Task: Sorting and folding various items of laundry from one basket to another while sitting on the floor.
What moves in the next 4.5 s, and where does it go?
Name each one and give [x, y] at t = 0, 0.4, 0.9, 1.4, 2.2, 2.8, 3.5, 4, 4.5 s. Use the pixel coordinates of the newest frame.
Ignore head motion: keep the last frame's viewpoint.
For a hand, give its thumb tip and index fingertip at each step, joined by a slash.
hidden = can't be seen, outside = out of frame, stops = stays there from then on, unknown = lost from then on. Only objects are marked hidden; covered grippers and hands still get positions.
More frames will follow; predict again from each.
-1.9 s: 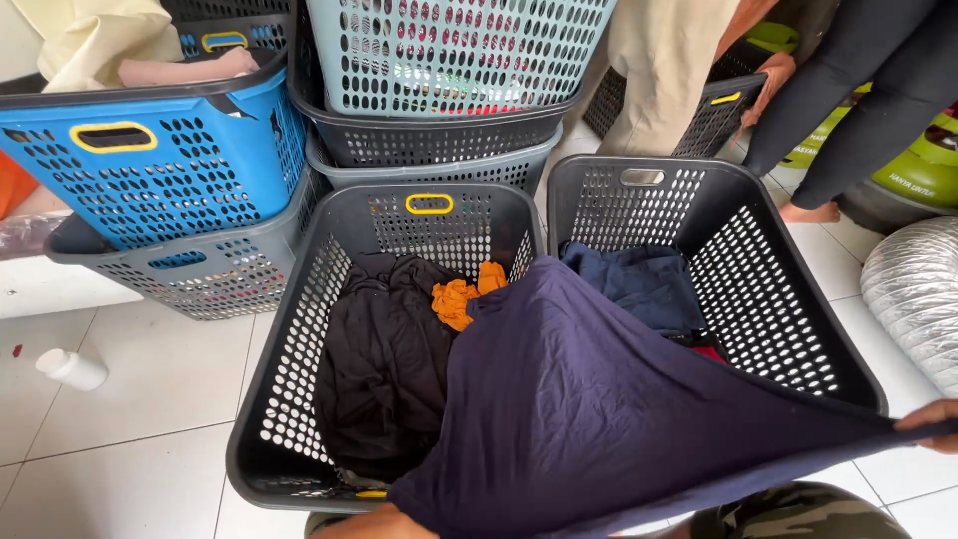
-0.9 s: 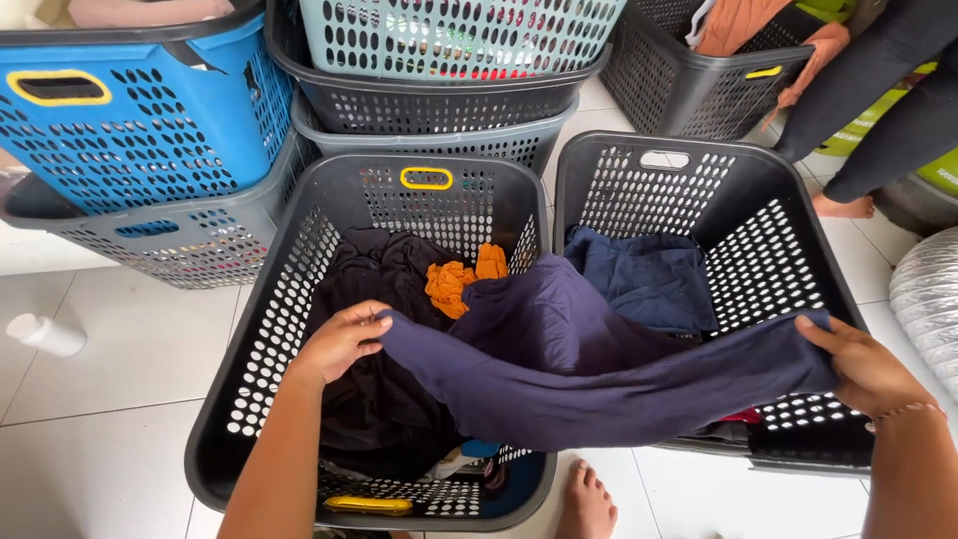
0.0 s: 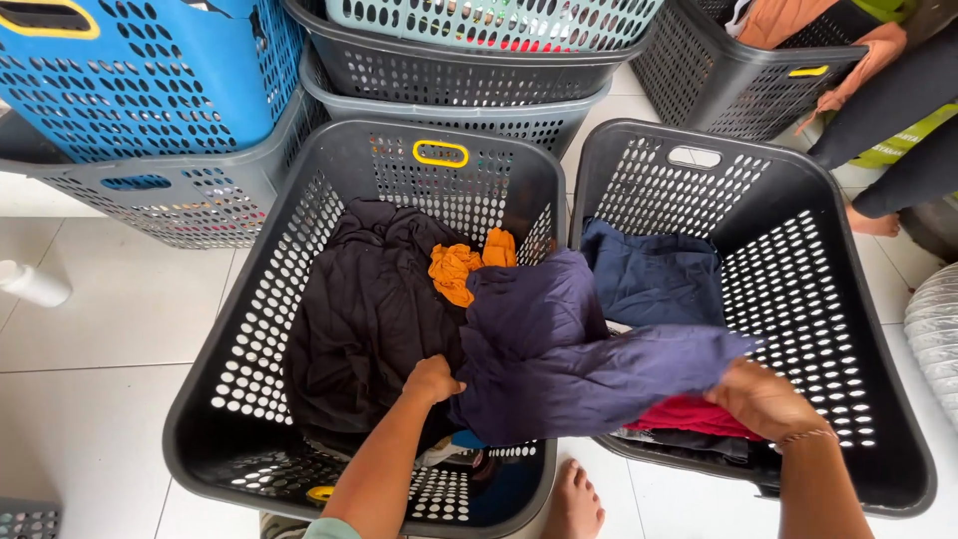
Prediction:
navy T-shirt with white lettering: [561, 356] [561, 354] [575, 302] [539, 325] [537, 284] [617, 271] [626, 304] [598, 442] [590, 435]
left hand: [459, 385]/[441, 384] [459, 368]/[453, 368] [310, 238]/[312, 234] [238, 205]/[236, 199] [258, 167]/[252, 166] [300, 100]/[292, 98] [368, 208]/[371, 209] [357, 510]/[371, 500] outside/[363, 519]
right hand: [726, 369]/[706, 351] [710, 398]/[694, 389] [798, 344]/[791, 327] [836, 293]/[807, 290] [884, 242]/[868, 237] outside [563, 477]/[583, 454] [924, 437]/[932, 443] [926, 485]/[936, 480]

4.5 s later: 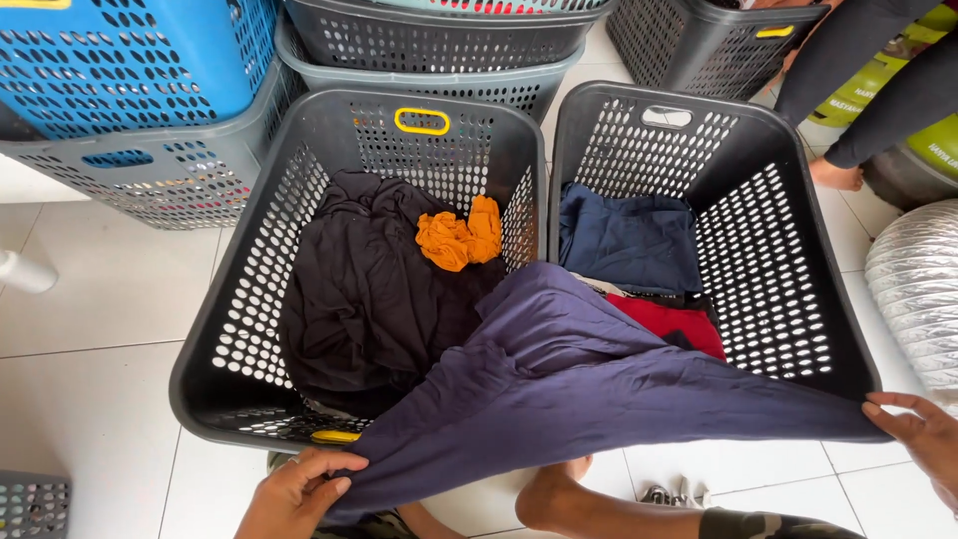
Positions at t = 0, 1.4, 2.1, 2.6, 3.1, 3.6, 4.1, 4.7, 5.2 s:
navy T-shirt with white lettering: [569, 382] [546, 382] [533, 369] [554, 361] [569, 362] [570, 365] [637, 378] [603, 389] [597, 390]
left hand: [344, 488]/[360, 466] [483, 375]/[495, 355] [471, 484]/[500, 440] [497, 285]/[512, 264] [503, 281]/[499, 277] [440, 275]/[466, 242] [463, 456]/[507, 429] [469, 464]/[481, 447] [488, 465]/[494, 412]
right hand: [867, 407]/[876, 403] [504, 374]/[509, 357] [563, 380]/[543, 389] [593, 308]/[568, 291] [622, 328]/[617, 304] [740, 318]/[745, 300] [844, 360]/[824, 340] [777, 367]/[798, 407] [809, 393]/[872, 410]

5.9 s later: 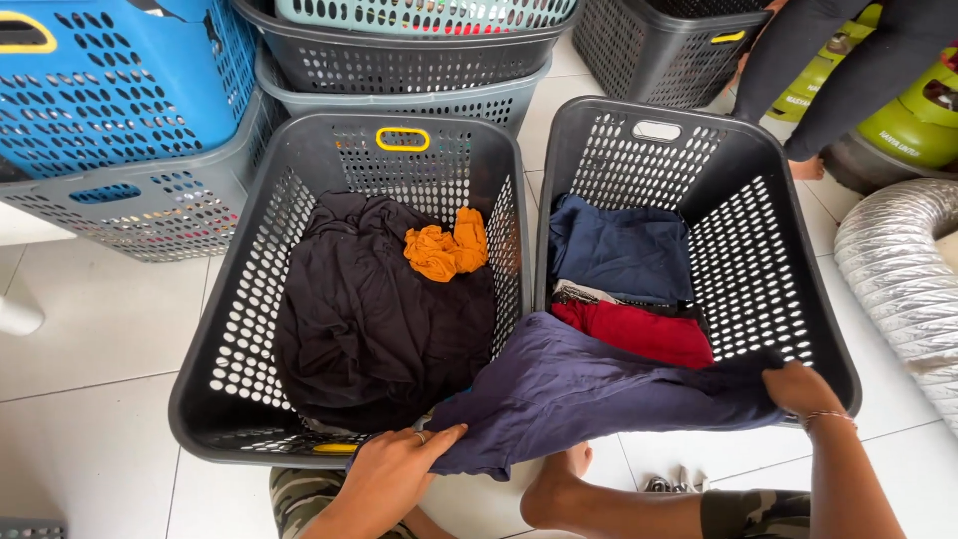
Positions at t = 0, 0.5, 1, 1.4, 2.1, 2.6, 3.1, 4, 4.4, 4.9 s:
navy T-shirt with white lettering: [584, 389] [658, 347] [676, 343] [544, 384] [570, 372] [545, 311] [410, 237] [372, 304] [367, 327] [374, 327]
left hand: [433, 467]/[456, 426] [500, 508]/[516, 464] [515, 437]/[528, 411] [488, 403]/[497, 407] [511, 354]/[526, 340] [458, 337]/[455, 303] [380, 279]/[430, 298] [321, 313]/[303, 329] [292, 359]/[261, 345] [314, 347]/[314, 320]
right hand: [776, 376]/[777, 385] [945, 290]/[910, 253] [861, 262]/[839, 243] [558, 429]/[560, 405] [514, 437]/[546, 377] [580, 285]/[585, 268] [469, 154]/[453, 168] [444, 291]/[453, 283] [448, 301]/[456, 281] [448, 307]/[451, 303]

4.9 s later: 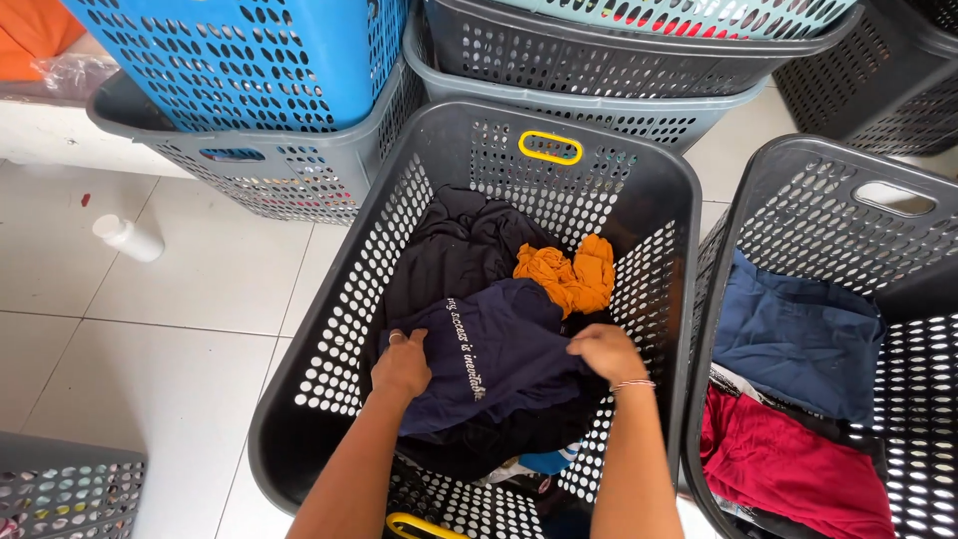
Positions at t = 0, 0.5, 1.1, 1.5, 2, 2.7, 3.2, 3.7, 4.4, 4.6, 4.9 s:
navy T-shirt with white lettering: [482, 356] [475, 361] [473, 360] [478, 359] [487, 349] [539, 324] outside [956, 486] [856, 493] [806, 478] [823, 510]
left hand: [416, 366]/[419, 333] [411, 351]/[416, 326] [402, 327]/[387, 321] [421, 371]/[398, 370] [442, 354]/[417, 339] [534, 329]/[516, 281] [845, 362]/[808, 307] [794, 433]/[786, 402] [752, 457]/[770, 447] [701, 455]/[723, 431] [810, 425]/[821, 415]
right hand: [570, 354]/[573, 347] [555, 355]/[564, 351] [556, 326]/[562, 328] [549, 350]/[559, 336] [561, 346]/[560, 352] [603, 331]/[583, 331] outside outside [864, 518]/[854, 477] [810, 528]/[830, 475] [867, 512]/[875, 494]

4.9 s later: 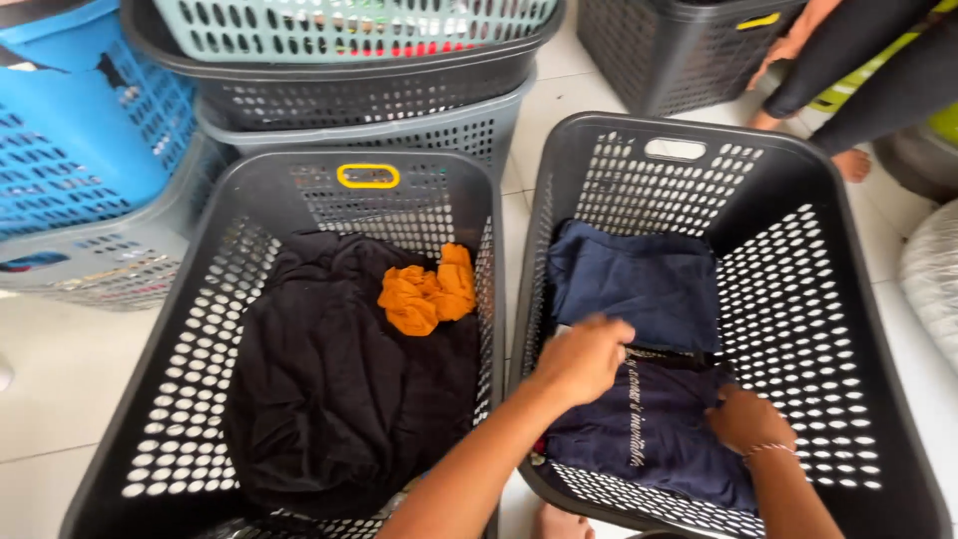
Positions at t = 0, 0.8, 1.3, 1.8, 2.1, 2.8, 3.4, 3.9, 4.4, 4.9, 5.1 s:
orange garment: [428, 292] [421, 283] [358, 357] [378, 380] [373, 371] [343, 402] [301, 411] [298, 430] [343, 392] [363, 367] [366, 360]
left hand: [600, 356]/[610, 344] [398, 307]/[405, 300] [267, 464]/[287, 429] outside [315, 435]/[299, 420] [232, 411]/[250, 389] [130, 467]/[128, 410] [137, 461]/[128, 404] [183, 438]/[174, 419] [261, 357]/[240, 331] [299, 387]/[288, 378]
right hand: [710, 415]/[717, 397] [714, 382]/[710, 382] [479, 363]/[476, 337] [360, 456]/[374, 448] [308, 513]/[310, 502] [371, 393]/[406, 366] [405, 380]/[403, 373] [391, 379]/[404, 365] [440, 372]/[450, 361] [445, 384]/[457, 362] [443, 382]/[456, 356]

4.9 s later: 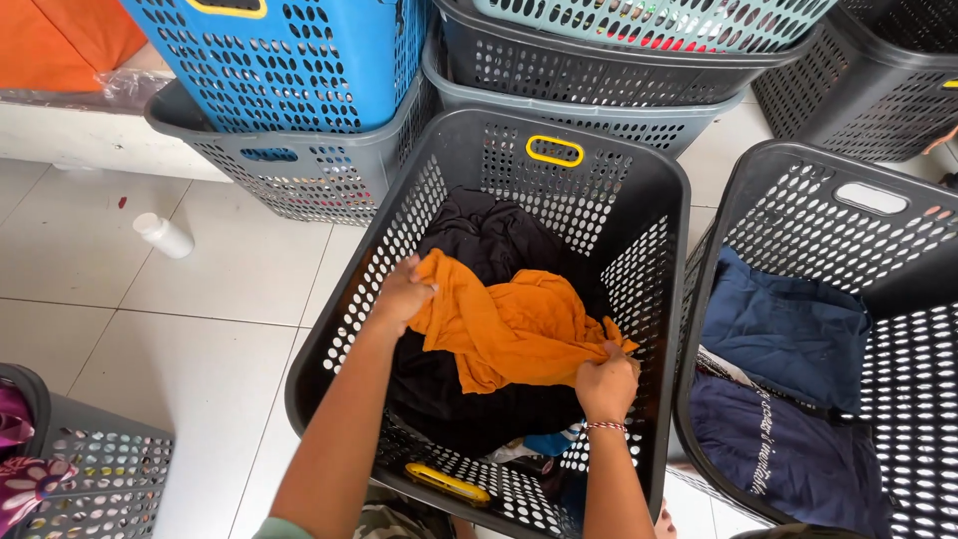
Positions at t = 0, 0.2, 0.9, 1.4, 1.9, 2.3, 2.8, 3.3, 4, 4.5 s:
orange garment: [509, 326] [506, 322] [487, 309] [500, 329] [492, 321] [491, 319] [488, 320] [488, 320] [478, 312] [522, 323]
left hand: [436, 289]/[419, 263] [442, 327]/[432, 316] [354, 232]/[357, 223] [437, 302]/[455, 303] [509, 349]/[514, 340] [511, 343]/[516, 339] [513, 344]/[518, 337] [515, 342]/[516, 333] [299, 229]/[303, 215] [361, 340]/[359, 318]
right hand: [595, 364]/[606, 348] [596, 361]/[608, 342] [606, 359]/[634, 338] [574, 349]/[576, 338] [564, 359]/[566, 340] [531, 371]/[546, 361] [531, 366]/[535, 362] [533, 358]/[536, 354] [697, 307]/[691, 296] [700, 285]/[679, 255]

